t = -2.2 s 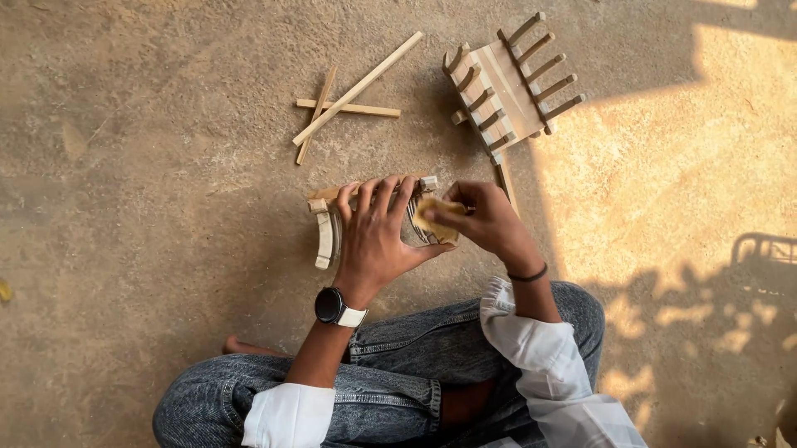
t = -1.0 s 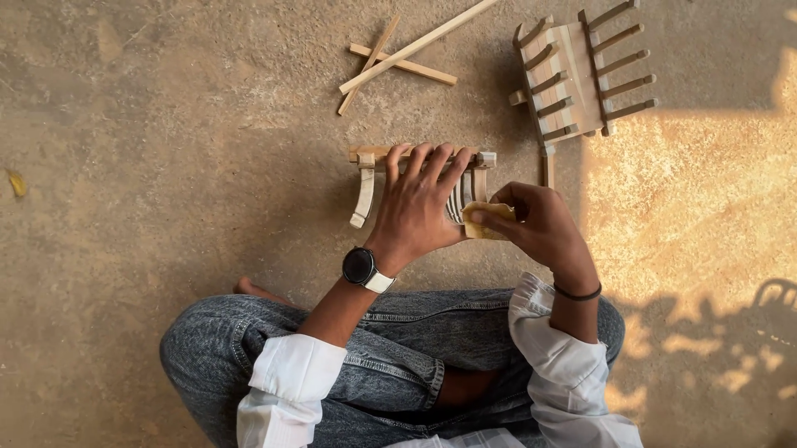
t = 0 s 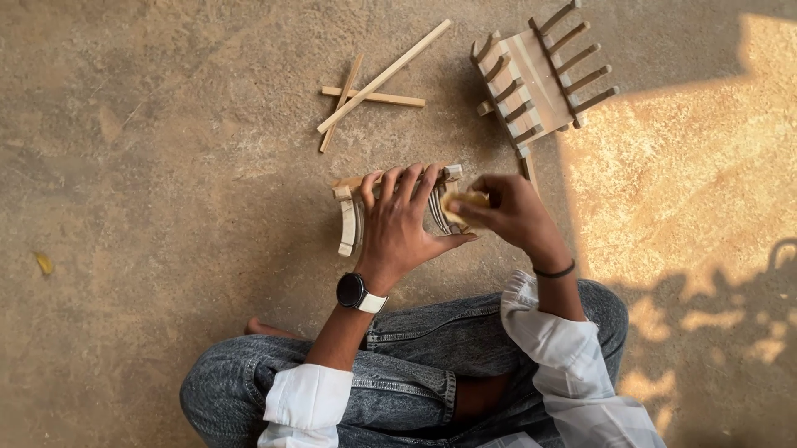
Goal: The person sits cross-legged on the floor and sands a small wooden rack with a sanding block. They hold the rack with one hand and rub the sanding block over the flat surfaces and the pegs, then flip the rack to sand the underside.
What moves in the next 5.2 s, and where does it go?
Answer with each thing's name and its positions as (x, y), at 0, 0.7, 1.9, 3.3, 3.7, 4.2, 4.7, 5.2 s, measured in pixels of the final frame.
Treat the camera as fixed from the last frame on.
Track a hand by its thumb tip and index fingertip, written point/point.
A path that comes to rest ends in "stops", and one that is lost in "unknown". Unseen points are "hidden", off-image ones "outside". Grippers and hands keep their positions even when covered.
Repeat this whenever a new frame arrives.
small wooden rack with curved end pegs: (398, 194) (388, 188) (454, 200) (461, 196) (463, 190) (451, 198) (442, 209) (434, 206)
yellow sanding pad: (463, 207) (449, 208) (435, 249) (436, 246) (437, 265) (464, 210) (415, 220) (407, 225)
left hand: (473, 246)/(435, 164) (398, 234)/(331, 162) (398, 247)/(439, 254) (408, 224)/(413, 199) (412, 218)/(415, 196) (406, 226)/(405, 203) (388, 233)/(388, 210) (386, 230)/(381, 208)
right hand: (455, 209)/(468, 205) (440, 207)/(452, 209) (421, 249)/(434, 246) (421, 243)/(432, 239) (423, 241)/(434, 239) (445, 212)/(451, 211) (414, 207)/(422, 207) (414, 204)/(423, 207)

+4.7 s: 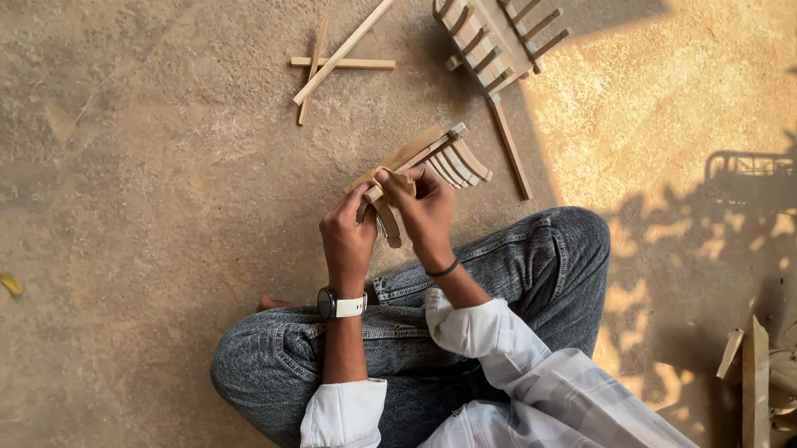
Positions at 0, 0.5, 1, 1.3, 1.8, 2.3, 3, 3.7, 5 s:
small wooden rack with curved end pegs: (421, 169) (412, 168) (401, 173) (404, 174) (408, 169) (412, 166) (420, 156) (416, 164) (423, 162)
yellow sanding pad: (396, 184) (389, 190) (411, 158) (407, 163) (418, 161) (411, 165) (412, 164) (393, 185) (392, 198)
right hand: (394, 170)/(401, 171) (394, 168)/(401, 171) (412, 151)/(410, 156) (408, 150)/(403, 161) (402, 165)/(404, 167) (395, 168)/(397, 165) (402, 160)/(403, 158) (396, 170)/(400, 171) (378, 190)/(381, 177)

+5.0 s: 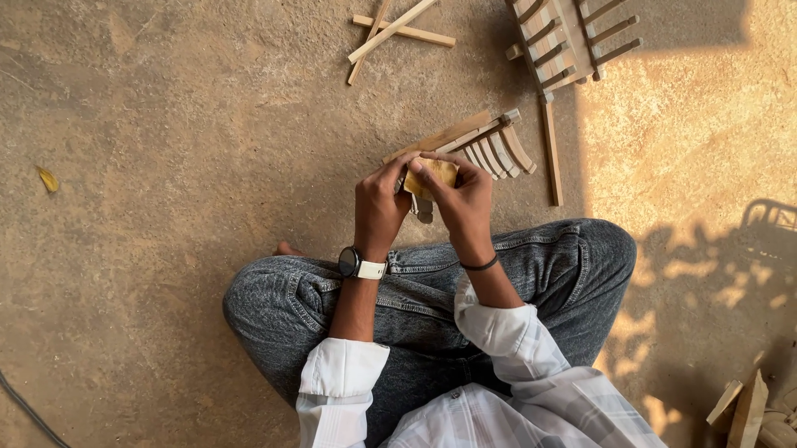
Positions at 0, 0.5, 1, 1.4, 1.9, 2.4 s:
yellow sanding pad: (430, 177) (445, 166) (435, 174) (444, 203) (447, 209) (478, 175)
left hand: (406, 180)/(413, 151) (414, 176)/(417, 149) (413, 177)/(418, 151) (421, 176)/(422, 149) stops
right hand: (419, 165)/(423, 154) (431, 154)/(435, 160) (422, 159)/(427, 159) (435, 185)/(440, 184) (432, 199)/(444, 193) (464, 165)/(471, 166)

